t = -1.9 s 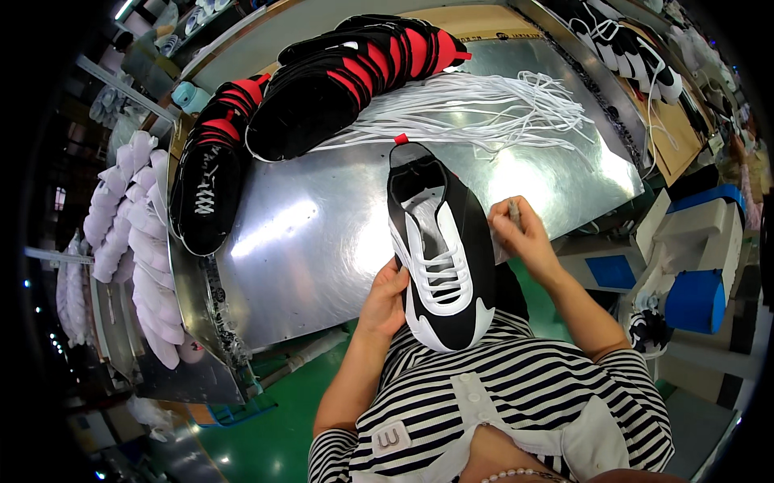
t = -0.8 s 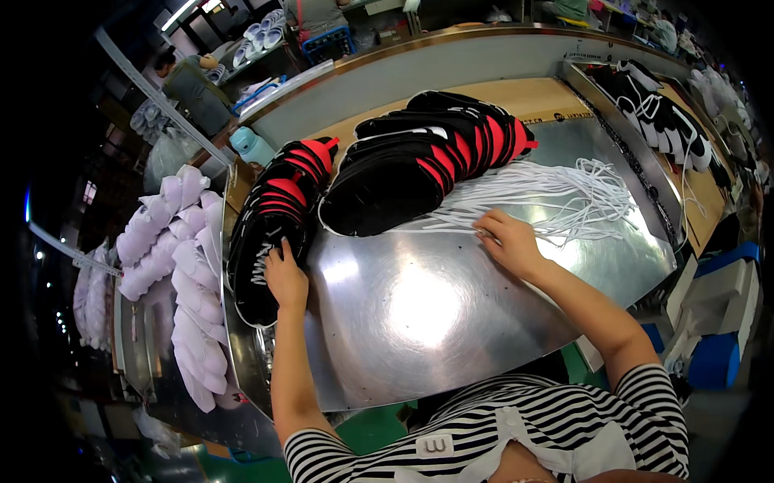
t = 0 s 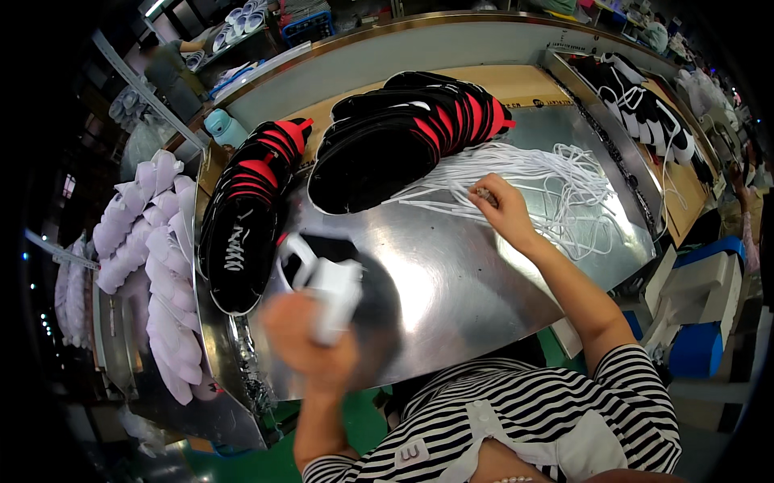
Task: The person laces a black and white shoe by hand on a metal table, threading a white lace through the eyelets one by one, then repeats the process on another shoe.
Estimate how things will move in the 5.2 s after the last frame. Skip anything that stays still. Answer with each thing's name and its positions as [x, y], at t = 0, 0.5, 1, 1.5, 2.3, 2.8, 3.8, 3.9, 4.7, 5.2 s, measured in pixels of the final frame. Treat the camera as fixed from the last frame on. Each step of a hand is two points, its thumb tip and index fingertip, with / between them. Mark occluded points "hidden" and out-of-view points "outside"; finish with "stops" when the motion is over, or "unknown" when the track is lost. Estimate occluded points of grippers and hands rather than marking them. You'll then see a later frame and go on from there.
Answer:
black and white shoe upper: [322, 280] [377, 367] [346, 360] [347, 373] [401, 319] [414, 327] [419, 317] [423, 308] [420, 300] [431, 312]
white shoelace: hidden [513, 266] [527, 356] [405, 310] [446, 327] [446, 330] [423, 327] [439, 316] [436, 312] [477, 317]
small lacing hook tool: [486, 194] [540, 259] hidden hidden [448, 296] [459, 309] hidden hidden [460, 328] [520, 328]
left hand: [329, 302]/[314, 287] [487, 266]/[487, 236] [408, 305]/[389, 273] [382, 355]/[364, 343] [400, 298]/[418, 291] [419, 306]/[421, 298] [404, 295]/[413, 300] [409, 289]/[413, 300] [412, 322]/[408, 310] [423, 325]/[418, 312]
right hand: [469, 198]/[468, 194] [529, 268]/[520, 274] [509, 337]/[501, 336] [386, 299]/[386, 299] [430, 303]/[429, 309] [447, 317]/[445, 305] [448, 293]/[454, 256] [457, 275]/[464, 245] [451, 340]/[453, 341] [506, 344]/[508, 344]

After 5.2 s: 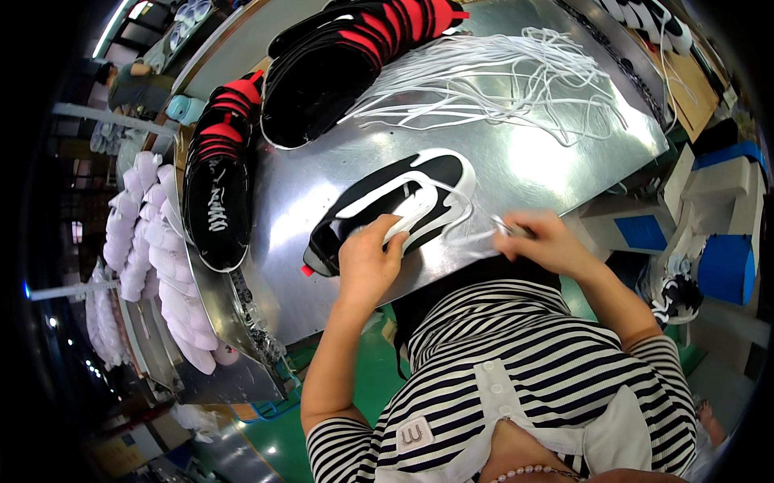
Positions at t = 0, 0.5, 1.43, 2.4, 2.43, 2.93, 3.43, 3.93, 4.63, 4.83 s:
black and white shoe upper: [389, 210] [396, 220] [392, 210] [402, 216] [403, 216] [410, 219] [393, 229] [404, 230] [417, 220] [412, 210]
white shoelace: [460, 217] [434, 195] [429, 176] [443, 180] [443, 180] [476, 242] [446, 261] [438, 250] [328, 252] [445, 253]
small lacing hook tool: [513, 228] [427, 150] hidden hidden hidden [528, 135] [484, 180] [486, 179] [503, 176] [497, 173]
left hand: [401, 233]/[394, 219] [422, 209]/[409, 204] [416, 192]/[394, 215] [420, 221]/[418, 199] [420, 222]/[419, 200] [427, 247]/[431, 235] [433, 243]/[433, 250] [424, 226]/[422, 226] [220, 286]/[219, 286] [406, 276]/[403, 274]
right hand: [497, 248]/[501, 249] [412, 162]/[415, 164] [442, 208]/[448, 205] [443, 215]/[448, 197] [440, 217]/[444, 199] [497, 166]/[500, 147] [455, 198]/[471, 177] [462, 197]/[475, 185] [481, 188]/[493, 178] [482, 179]/[495, 171]

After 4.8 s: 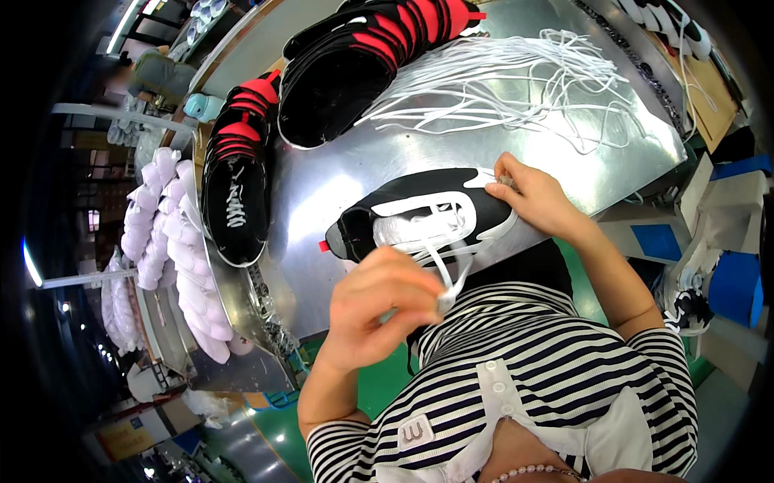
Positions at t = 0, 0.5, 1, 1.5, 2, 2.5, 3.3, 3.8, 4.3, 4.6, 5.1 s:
black and white shoe upper: [421, 217] [409, 224] [420, 224] [427, 216] [444, 213] [426, 235] [404, 231] [410, 233] [416, 235] stops
white shoelace: [445, 268] [392, 230] [469, 244] [468, 224] [480, 206] [461, 232] [461, 251] [448, 241] [448, 247] [443, 245] [457, 245]
small lacing hook tool: [505, 180] [456, 196] [468, 192] [467, 189] [466, 187] [466, 184] hidden hidden hidden hidden hidden
left hand: [407, 290]/[404, 289] [347, 259]/[350, 256] [414, 252]/[400, 235] [452, 200]/[422, 156] [467, 202]/[445, 150] [457, 234]/[451, 182] [423, 233]/[412, 193] [413, 243]/[402, 228] [422, 200]/[437, 228] [426, 207]/[438, 231] [428, 214]/[444, 233]
right hand: [490, 187]/[504, 178] [450, 203]/[457, 195] [463, 200]/[467, 195] [468, 190]/[472, 186] [483, 183]/[484, 178] [472, 189]/[469, 179] [513, 258]/[502, 253] [462, 239]/[443, 232] [465, 233]/[455, 230] [462, 238]/[451, 231] [465, 237]/[458, 233]

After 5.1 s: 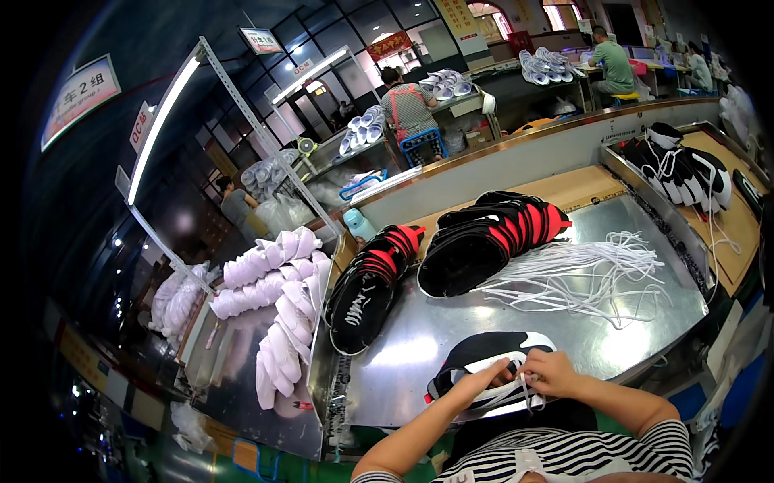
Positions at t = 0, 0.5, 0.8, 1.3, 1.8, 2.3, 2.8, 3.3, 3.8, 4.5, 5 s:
black and white shoe upper: [493, 372] [493, 362] [493, 366] [496, 368] [498, 368] [501, 369] [502, 369] [503, 366] [513, 358] [508, 361] [509, 363]
white shoelace: [518, 384] [523, 368] [511, 374] [520, 377] [517, 374] [525, 378] [518, 368] [518, 369] [516, 365] stops
small lacing hook tool: hidden [551, 355] [537, 380] [540, 374] [531, 353] [523, 334] [521, 331] [526, 326] [528, 348] [529, 381] hidden
left hand: [504, 359]/[510, 377] [504, 359]/[513, 372] [500, 367]/[505, 380] [508, 368]/[508, 365] [510, 376]/[513, 372] [510, 363]/[510, 362] [450, 356]/[452, 347] [502, 382]/[501, 377] [501, 382]/[499, 379] [507, 379]/[501, 373] [512, 385]/[507, 379]
right hand: [525, 378]/[521, 374] [533, 360]/[529, 357] [518, 384]/[519, 389] [528, 381]/[533, 374] [518, 368]/[522, 360] [524, 336]/[522, 333] [522, 333]/[524, 327] [525, 331]/[527, 322] [534, 368]/[527, 352] [528, 383]/[530, 384] [523, 383]/[531, 377]

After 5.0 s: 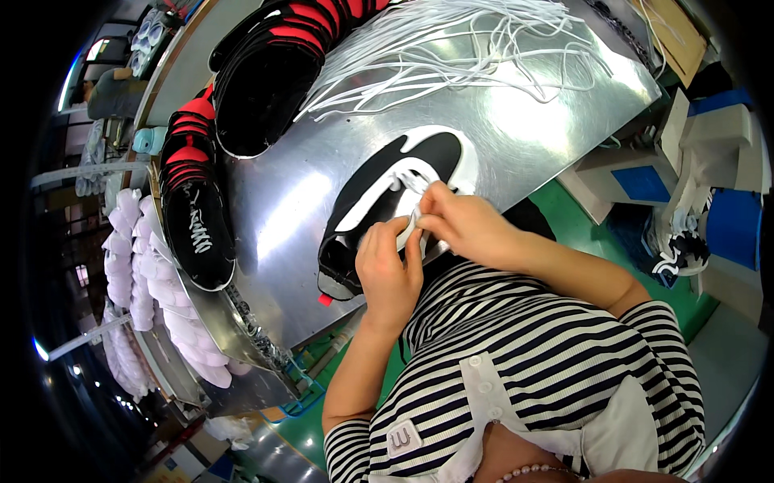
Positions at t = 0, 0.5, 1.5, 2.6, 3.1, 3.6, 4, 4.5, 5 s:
black and white shoe upper: [393, 211] [395, 207] [397, 224] [413, 211] [405, 207] [395, 197] [373, 217] [388, 207] [392, 210]
white shoelace: [414, 193] [417, 234] [438, 225] [441, 207] [428, 205] [419, 196] [395, 208] [407, 199] [414, 189]
small lacing hook tool: hidden hidden [433, 188] [461, 158] [433, 192] [456, 206] [422, 229] [433, 187] [430, 168]
left hand: [416, 232]/[404, 228] [418, 251]/[415, 254] [408, 216]/[377, 207] [392, 220]/[375, 194] [395, 208]/[369, 182] [411, 214]/[396, 197] [391, 228]/[374, 213] [400, 223]/[392, 208] [415, 222]/[395, 217]
right hand: [431, 222]/[438, 207] [422, 229]/[410, 218] [421, 201]/[420, 185] [446, 169]/[443, 151] [441, 192]/[436, 186] [437, 222]/[443, 209] [410, 242]/[419, 235] [419, 202]/[412, 189] [418, 176]/[418, 156]

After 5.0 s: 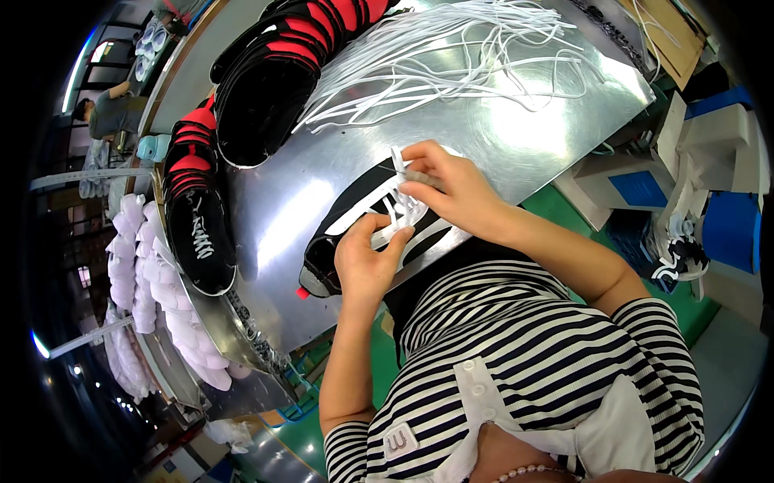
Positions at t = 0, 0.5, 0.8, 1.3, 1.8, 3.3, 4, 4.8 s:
black and white shoe upper: [385, 220] [387, 218] [388, 226] [368, 218] [382, 214] [387, 228] [382, 232] [388, 228]
white shoelace: [405, 199] [403, 196] [399, 208] [401, 235] [414, 236] [411, 220] [406, 236] [408, 220]
small lacing hook tool: [421, 179] [441, 224] [434, 218] [420, 209] [406, 199] [395, 182] [408, 183] [422, 184]
left hand: [407, 231]/[389, 226] [412, 230]/[393, 228] [421, 237]/[408, 236] [398, 245]/[396, 242] [407, 242]/[403, 238] [389, 213]/[360, 200] [380, 225]/[358, 203] [392, 232]/[359, 196]
right hand: [409, 187]/[409, 167] [438, 227]/[443, 217] [425, 228]/[431, 216] [414, 233]/[396, 218] [399, 211]/[389, 197] [385, 196]/[379, 185] [401, 215]/[396, 198] [413, 191]/[409, 178]

